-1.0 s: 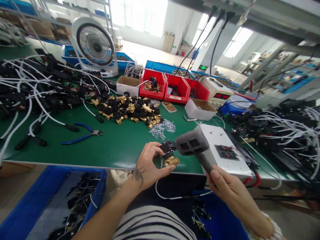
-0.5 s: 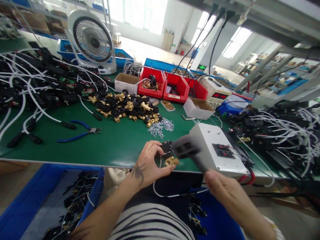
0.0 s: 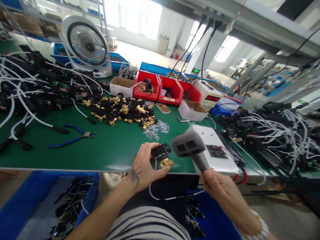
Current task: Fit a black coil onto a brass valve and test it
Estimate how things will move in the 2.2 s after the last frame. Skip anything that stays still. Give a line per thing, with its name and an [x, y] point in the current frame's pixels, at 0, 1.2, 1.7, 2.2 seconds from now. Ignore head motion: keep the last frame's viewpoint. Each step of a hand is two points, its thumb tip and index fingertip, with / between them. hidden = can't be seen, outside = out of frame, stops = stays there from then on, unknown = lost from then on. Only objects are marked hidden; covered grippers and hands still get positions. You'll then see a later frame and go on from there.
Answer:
brass valve with black coil and white cable: [163, 155] [175, 160] [171, 153] [165, 153]
dark gray mallet: [194, 153] [185, 137] [197, 136] [202, 158]
left hand: [166, 165]/[160, 146] [182, 174]/[174, 154] [175, 166]/[168, 155] [166, 163]/[161, 155]
right hand: [203, 168]/[206, 187] [187, 157]/[189, 146] [197, 161]/[194, 154] [210, 179]/[207, 197]

